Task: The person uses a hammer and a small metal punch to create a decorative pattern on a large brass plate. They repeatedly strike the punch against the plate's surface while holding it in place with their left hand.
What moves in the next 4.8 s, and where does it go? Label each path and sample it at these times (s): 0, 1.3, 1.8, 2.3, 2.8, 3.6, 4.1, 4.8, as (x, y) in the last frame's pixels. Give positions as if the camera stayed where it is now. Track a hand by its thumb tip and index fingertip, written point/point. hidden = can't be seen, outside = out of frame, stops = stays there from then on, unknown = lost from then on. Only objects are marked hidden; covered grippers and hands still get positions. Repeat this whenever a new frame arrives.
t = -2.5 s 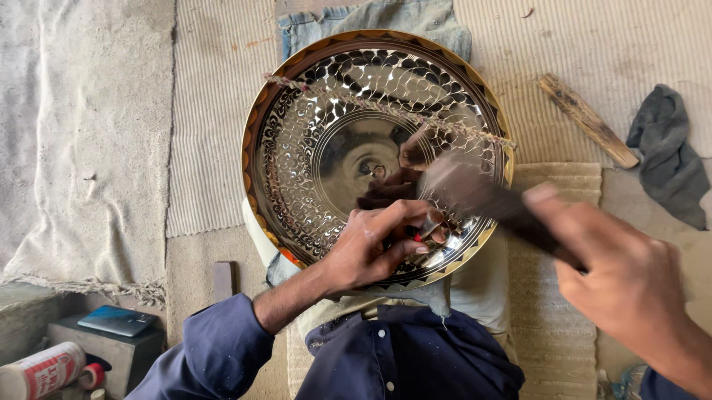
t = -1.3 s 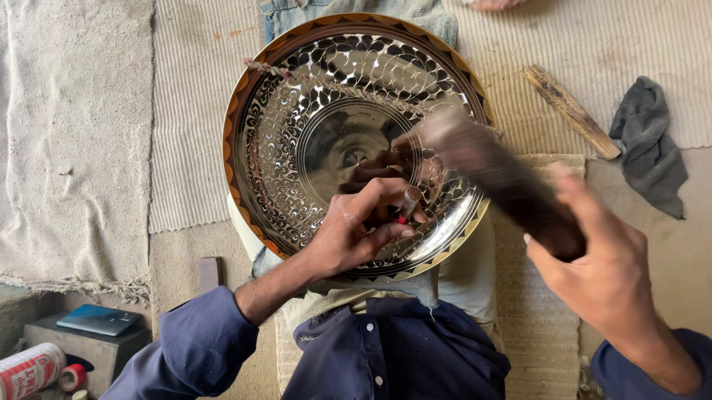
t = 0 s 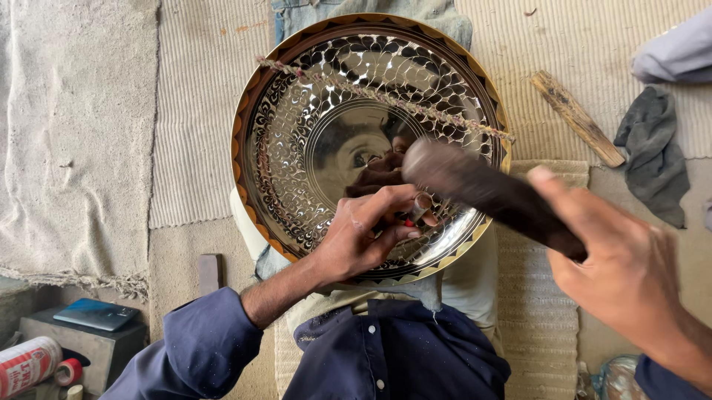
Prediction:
dark wooden mallet stick: (512, 206) (628, 193) (575, 195) (523, 227) (531, 204) (523, 207) (576, 260) (629, 278)
small metal punch with red band: (416, 212) (407, 227) (408, 223) (406, 228) (408, 225) (408, 225) (404, 211) (438, 242)
left hand: (414, 231)/(419, 190) (402, 247)/(415, 207) (403, 245)/(412, 205) (412, 246)/(411, 213) (408, 246)/(408, 204) (408, 246)/(412, 206) (409, 234)/(416, 197) (427, 262)/(454, 226)
right hand: (554, 239)/(544, 171) (567, 238)/(624, 197) (532, 242)/(576, 168) (547, 244)/(511, 193) (530, 249)/(540, 169) (530, 248)/(540, 166) (497, 258)/(547, 230) (565, 303)/(663, 263)

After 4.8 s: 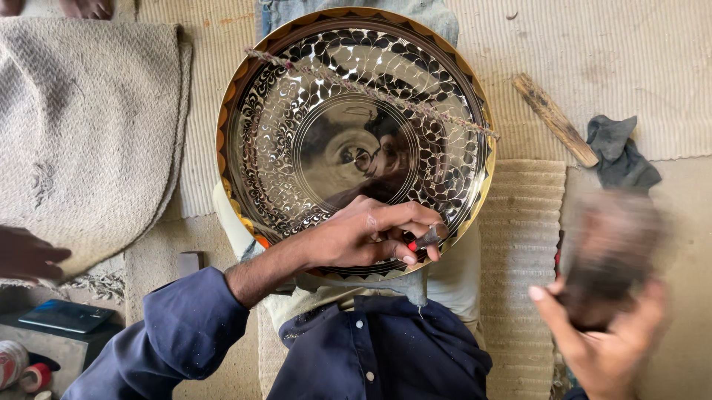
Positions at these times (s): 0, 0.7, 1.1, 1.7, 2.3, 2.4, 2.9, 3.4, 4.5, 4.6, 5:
dark wooden mallet stick: (603, 272) (529, 257) (528, 255) (544, 259) (532, 249) (607, 233) (514, 228) (546, 205) (531, 232) (541, 210) (581, 200)
small metal punch with red band: (426, 238) (429, 237) (429, 239) (430, 239) (427, 233) (428, 228) (421, 224) (421, 222) (420, 225) (420, 224) (416, 212)
left hand: (415, 257)/(442, 222) (414, 259)/(447, 220) (417, 261)/(447, 222) (419, 262)/(448, 227) (420, 259)/(444, 223) (419, 255)/(440, 215) (413, 241)/(431, 203) (413, 241)/(432, 205) (409, 241)/(434, 204) (412, 241)/(434, 208) (414, 235)/(426, 196)
right hand: (544, 296)/(633, 258) (555, 291)/(558, 231) (560, 290)/(556, 231) (572, 293)/(556, 227) (562, 285)/(570, 229) (565, 272)/(613, 223) (550, 258)/(548, 203) (543, 250)/(573, 179) (546, 261)/(543, 192) (553, 251)/(574, 179) (552, 248)/(594, 163)

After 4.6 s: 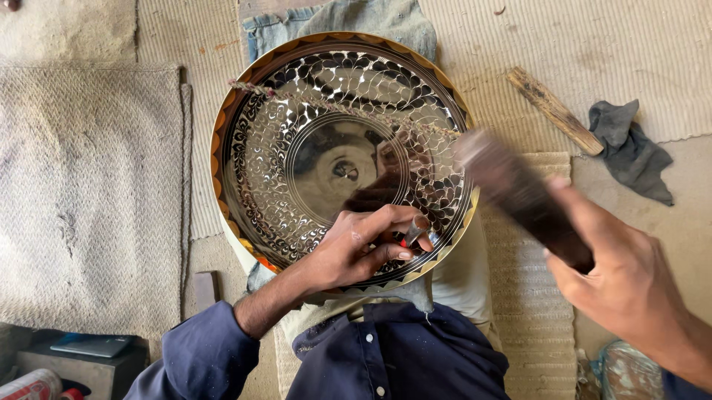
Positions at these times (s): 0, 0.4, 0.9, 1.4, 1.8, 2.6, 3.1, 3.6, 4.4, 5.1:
dark wooden mallet stick: (534, 209) (574, 195) (539, 209) (521, 219) (525, 218) (532, 217) (520, 212) (539, 210) (523, 214) (514, 203)
small metal punch with red band: (413, 233) (408, 222) (402, 222) (397, 227) (401, 228) (401, 226) (401, 225) (396, 214) (401, 222) (406, 216)
left hand: (407, 251)/(423, 217) (408, 245)/(416, 205) (403, 240)/(406, 205) (389, 244)/(392, 210) (401, 242)/(405, 208) (401, 241)/(409, 207) (398, 240)/(405, 202) (401, 228)/(395, 201) (404, 237)/(404, 209) (406, 240)/(408, 208)
right hand: (552, 248)/(560, 176) (550, 246)/(582, 157) (564, 219)/(536, 171) (543, 223)/(484, 191) (550, 225)/(491, 189) (544, 229)/(509, 175) (556, 226)/(512, 176) (567, 211)/(512, 175) (558, 223)/(505, 188) (544, 228)/(534, 168)

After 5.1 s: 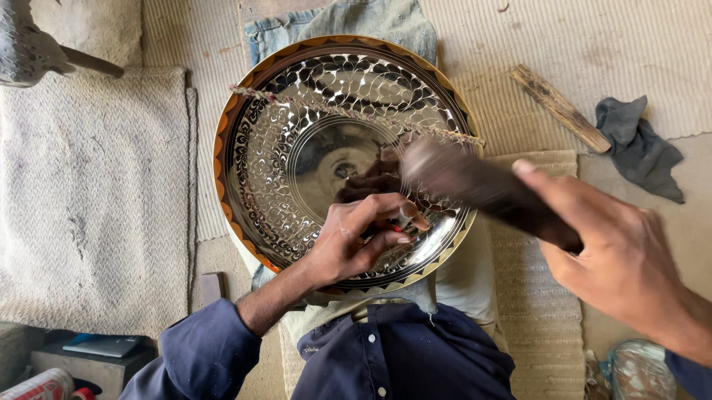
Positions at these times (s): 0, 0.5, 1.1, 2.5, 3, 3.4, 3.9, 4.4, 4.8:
dark wooden mallet stick: (512, 202) (519, 207) (585, 170) (544, 202) (529, 221) (530, 216) (605, 195) (581, 221) (552, 225)
small metal punch with red band: (404, 217) (403, 219) (405, 215) (414, 219) (409, 224) (412, 220) (412, 212) (425, 219) (426, 221)
left hand: (404, 240)/(406, 209) (406, 239)/(408, 204) (407, 237)/(404, 198) (407, 238)/(417, 202) (405, 236)/(422, 215) (407, 235)/(423, 205) (408, 228)/(415, 191) (410, 233)/(430, 203) (412, 236)/(434, 204)
right hand: (543, 228)/(530, 167) (572, 220)/(518, 176) (553, 219)/(604, 138) (541, 247)/(568, 174) (568, 241)/(526, 190) (574, 240)/(532, 186) (565, 237)/(603, 189) (579, 238)/(612, 208) (551, 247)/(583, 201)

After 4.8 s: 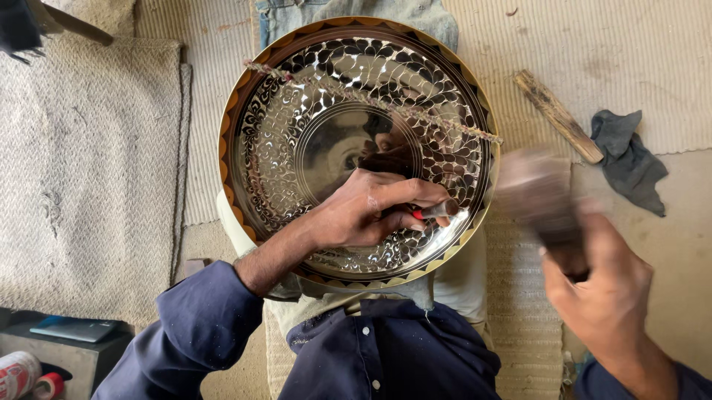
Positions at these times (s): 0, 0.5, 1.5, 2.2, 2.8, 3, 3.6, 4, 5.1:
dark wooden mallet stick: (554, 222) (546, 225) (551, 220) (579, 211) (529, 212) (573, 237) (586, 259) (557, 249) (546, 261)
small metal punch with red band: (435, 211) (433, 212) (431, 213) (428, 197) (412, 184) (415, 186) (436, 216) (438, 226) (438, 231)
left hand: (418, 225)/(445, 194) (416, 226)/(448, 193) (419, 228)/(448, 194) (414, 214)/(430, 179) (415, 202)/(427, 167) (415, 208)/(426, 168) (423, 232)/(451, 205) (419, 236)/(453, 209) (411, 240)/(453, 216)
right hand: (550, 245)/(587, 200) (559, 252)/(583, 197) (577, 249)/(586, 198) (587, 232)/(622, 195) (537, 244)/(562, 193) (503, 249)/(529, 240) (531, 287)/(584, 253) (566, 281)/(584, 262) (570, 280)/(573, 229)

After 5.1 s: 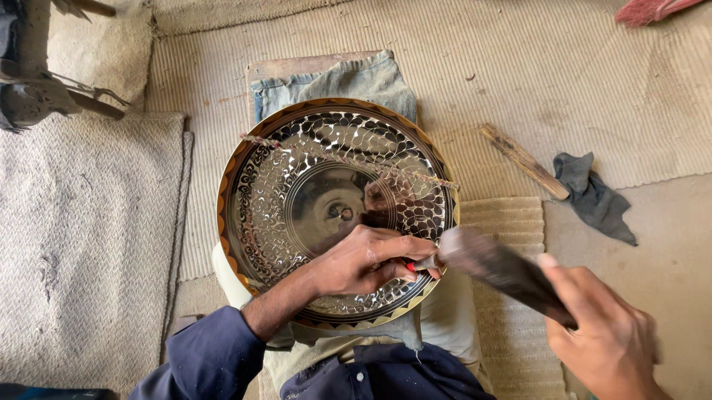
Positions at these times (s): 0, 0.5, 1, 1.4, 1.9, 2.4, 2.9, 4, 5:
dark wooden mallet stick: (528, 287) (556, 272) (534, 281) (536, 277) (517, 269) (533, 277) (548, 263) (532, 265) (537, 272)
small metal punch with red band: (425, 263) (426, 261) (426, 261) (421, 252) (422, 249) stops
left hand: (402, 274)/(436, 248) (409, 273)/(439, 246) (408, 272)/(439, 246) (411, 267)/(435, 234) (416, 262)/(437, 237) (412, 260)/(441, 235) stops
right hand: (554, 304)/(546, 254) (546, 302)/(562, 247) (551, 302)/(549, 246) (553, 305)/(561, 250) (548, 300)/(537, 248) (553, 294)/(555, 246) (554, 284)/(575, 253) (550, 291)/(539, 229) (552, 290)/(545, 231)

